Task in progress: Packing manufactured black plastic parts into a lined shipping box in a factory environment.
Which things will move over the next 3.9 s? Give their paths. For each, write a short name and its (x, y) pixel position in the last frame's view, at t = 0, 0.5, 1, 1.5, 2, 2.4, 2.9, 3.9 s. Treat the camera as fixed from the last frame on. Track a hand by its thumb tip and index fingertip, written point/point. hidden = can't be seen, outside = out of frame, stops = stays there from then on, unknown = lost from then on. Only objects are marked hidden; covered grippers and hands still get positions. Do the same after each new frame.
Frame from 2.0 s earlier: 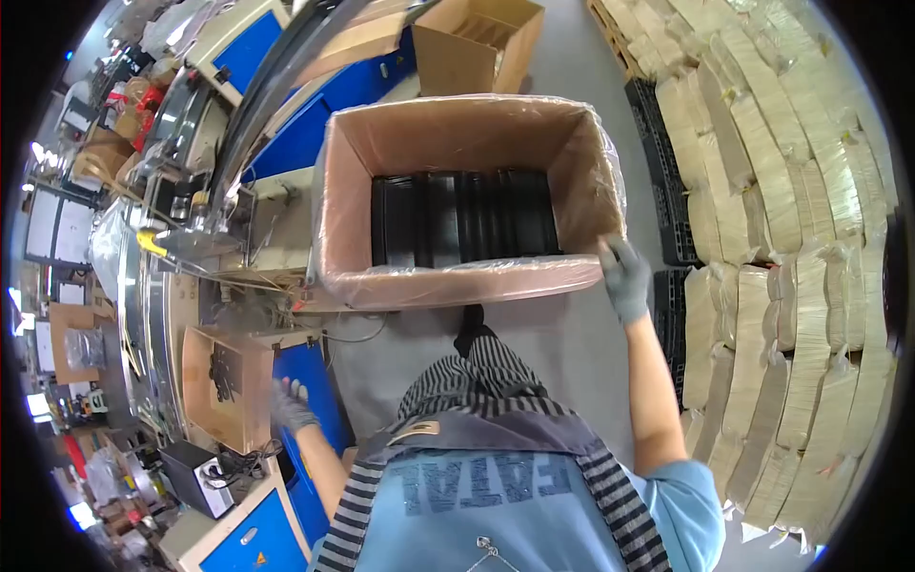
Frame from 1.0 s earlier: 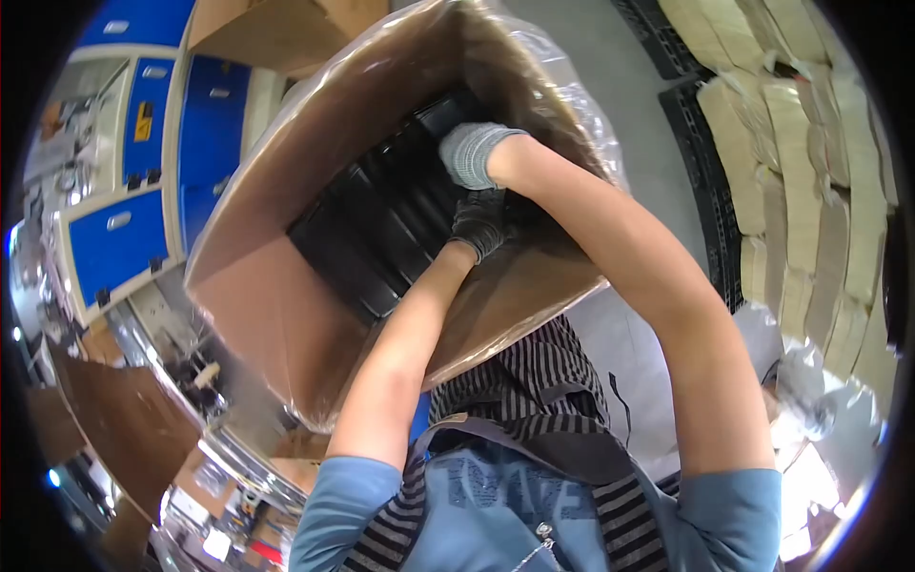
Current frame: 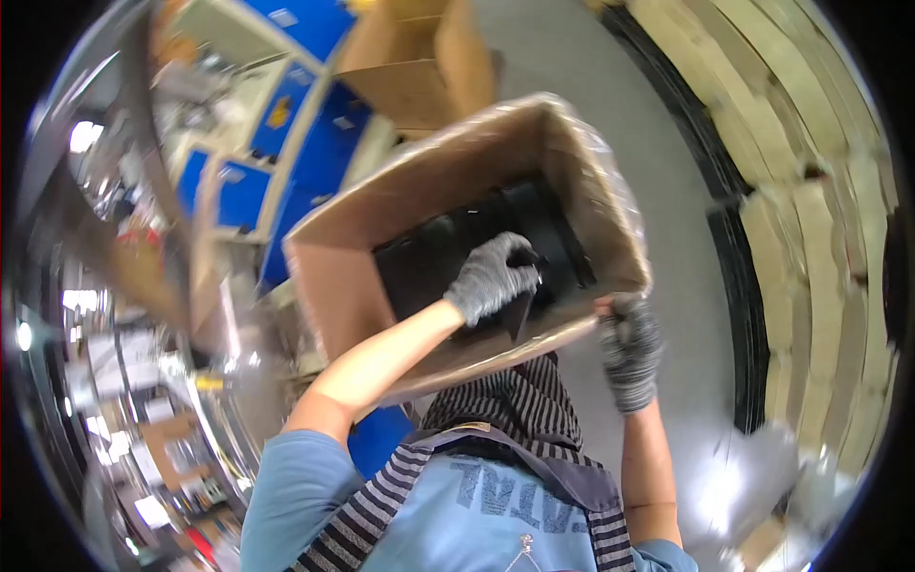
bunch of black plastic spoons: (523, 290) (114, 319) (232, 157) (215, 217) hidden hidden hidden hidden
left hand: (541, 278)/(532, 256) (92, 278)/(99, 254) (224, 155)/(222, 148) (216, 290)/(200, 261) (355, 400)/(345, 364) (528, 298)/(515, 269) (544, 273)/(535, 257) (545, 286)/(531, 246)
right hand: (611, 322)/(616, 314) (97, 341)/(70, 302) (198, 159)/(214, 134) (196, 198)/(203, 180) (509, 237)/(510, 227) (500, 209)/(497, 201) (506, 214)/(504, 204) (526, 238)/(499, 203)

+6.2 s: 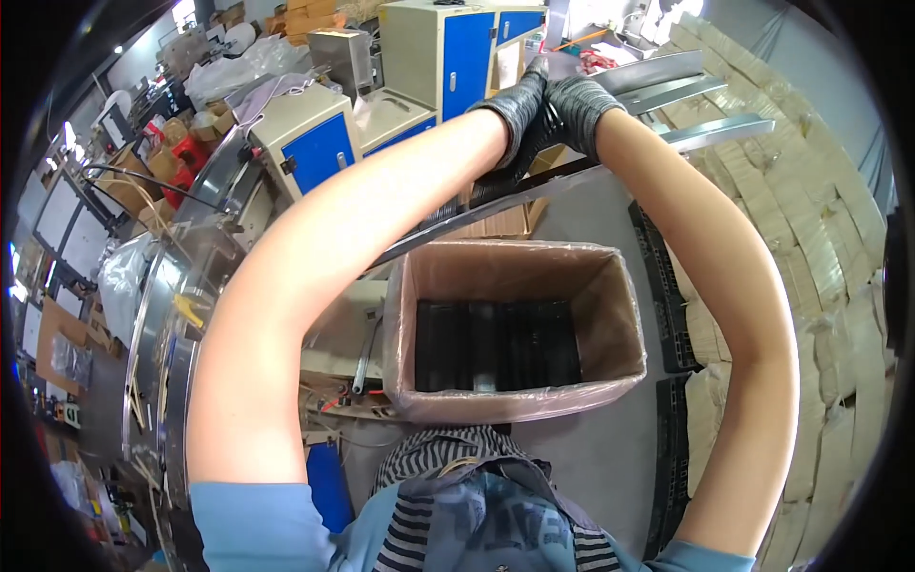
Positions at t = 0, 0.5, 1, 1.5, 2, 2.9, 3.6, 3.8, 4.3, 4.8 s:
bunch of black plastic spoons: (523, 150) (496, 152) hidden hidden hidden hidden hidden hidden hidden hidden
left hand: (554, 61)/(557, 102) (459, 95)/(500, 93) (402, 191)/(408, 172) (506, 351)/(517, 331) (528, 350)/(533, 331) (530, 345)/(528, 339) (523, 358)/(519, 346) (526, 363)/(523, 351) (542, 402)/(533, 394) (540, 403)/(531, 392)
right hand: (551, 117)/(554, 103) (537, 143)/(533, 139) (461, 289)/(461, 273) (572, 306)/(571, 305) (547, 329)/(550, 324) (551, 334)/(549, 336) (540, 339)/(535, 335) (539, 348)/(535, 335) (543, 373)/(530, 339) (543, 378)/(528, 341)

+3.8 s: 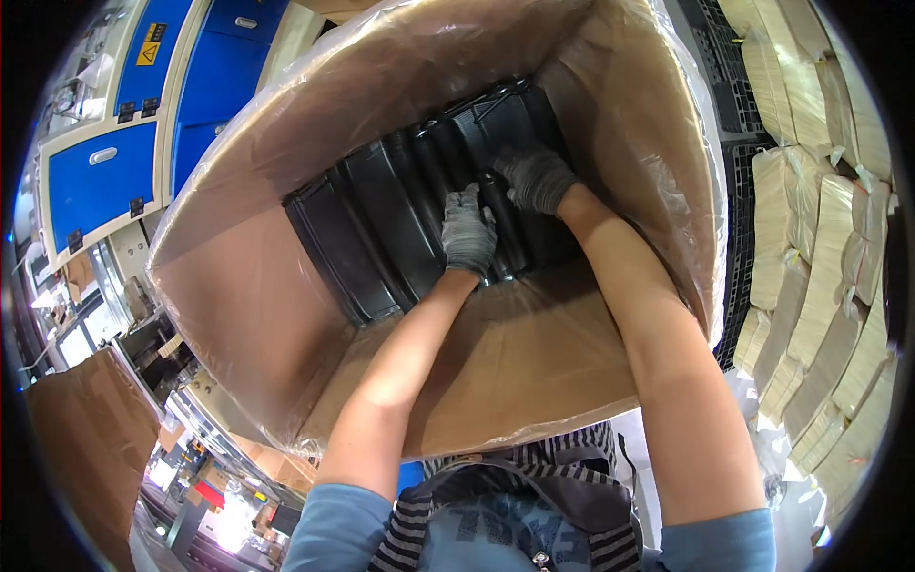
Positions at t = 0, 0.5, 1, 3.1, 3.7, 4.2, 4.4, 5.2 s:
left hand: (491, 214)/(480, 193) (537, 269)/(524, 245) (534, 268)/(520, 242) unknown
right hand: (505, 184)/(491, 160) (526, 225)/(483, 168) (527, 236)/(479, 178) unknown

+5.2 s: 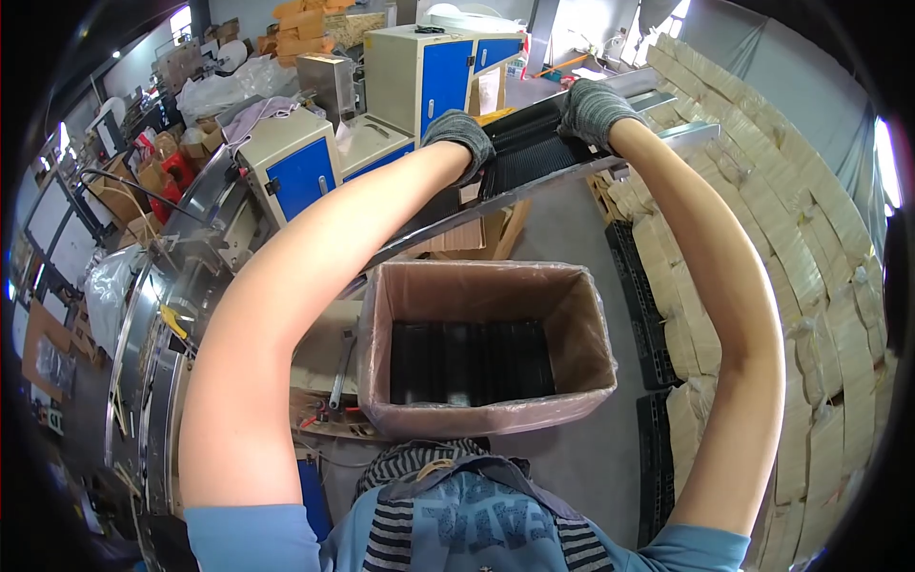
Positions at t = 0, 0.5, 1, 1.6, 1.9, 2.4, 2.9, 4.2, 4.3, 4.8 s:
bunch of black plastic spoons: (529, 152) (502, 159) hidden hidden hidden hidden hidden hidden hidden hidden
bunch of black plastic spoons: hidden hidden hidden hidden hidden hidden hidden (567, 133) (567, 138) (554, 155)
left hand: (493, 150)/(475, 154) (453, 182)/(447, 172) (459, 223)/(460, 188) (478, 317)/(490, 292) (500, 389)/(494, 377) (474, 427)/(470, 408) (482, 431)/(474, 408) (576, 131)/(575, 123) (545, 134)/(540, 128) (534, 193)/(545, 157)
right hand: (569, 129)/(575, 116) (538, 133)/(539, 133) (537, 121)/(539, 123) (575, 217)/(579, 197) (579, 366)/(579, 358) (504, 413)/(497, 405) (509, 417)/(503, 405) (566, 124)/(555, 121) (578, 133)/(562, 131) (552, 144)/(552, 133)

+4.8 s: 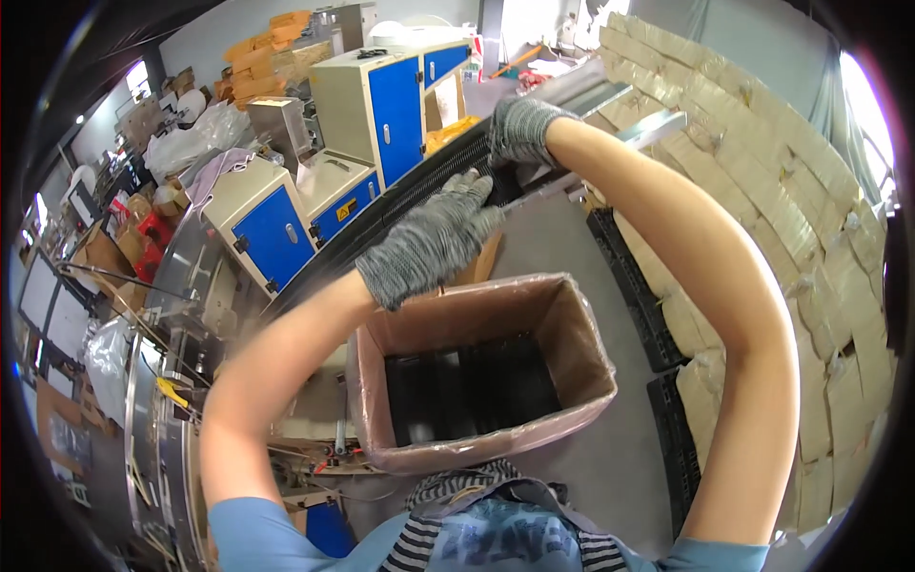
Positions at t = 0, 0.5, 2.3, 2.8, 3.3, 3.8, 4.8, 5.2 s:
few black plastic spoons: hidden hidden (477, 385) (447, 403) (454, 376) (496, 434) (468, 428) (450, 390)
left hand: (486, 225)/(491, 181) (494, 369)/(498, 351) (481, 392)/(482, 394) (459, 410)/(460, 413) (472, 393)/(467, 385) (491, 452)/(491, 435) (468, 431)/(473, 409) (449, 386)/(449, 371)
right hand: (502, 157)/(502, 145) (607, 305)/(617, 295) (490, 347)/(488, 350) (465, 358)/(465, 360) (469, 372)/(472, 364) (499, 437)/(494, 410) (468, 402)/(461, 385) (451, 404)/(454, 381)

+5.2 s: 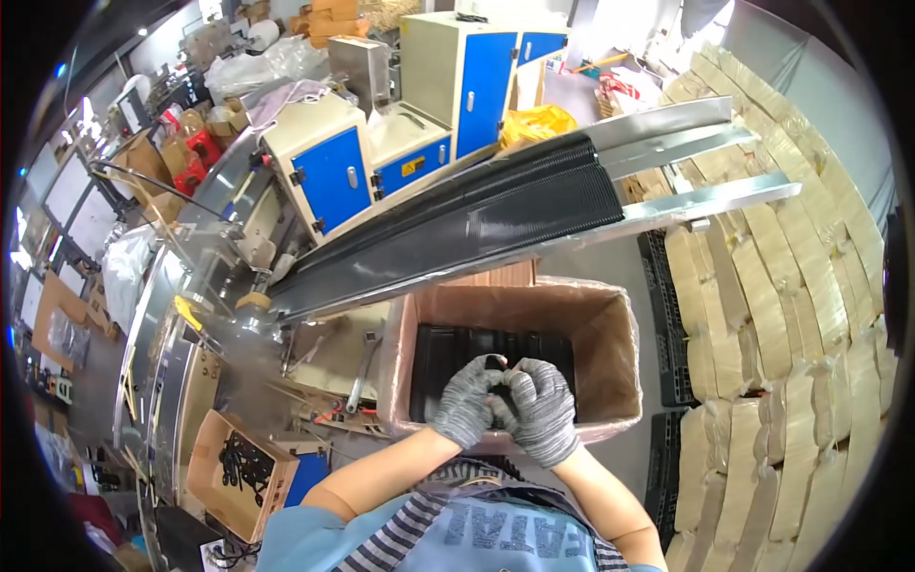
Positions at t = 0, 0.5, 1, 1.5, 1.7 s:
few black plastic spoons: (500, 383) (516, 356) (642, 175) (621, 185) hidden
left hand: (498, 378)/(502, 363) (520, 353)/(524, 336) (557, 219)/(560, 190) (578, 237)/(583, 199) (583, 226)/(580, 192)
right hand: (499, 398)/(511, 377) (536, 385)/(523, 362) (636, 165)/(639, 155) (605, 176)/(606, 177) (600, 155)/(604, 150)

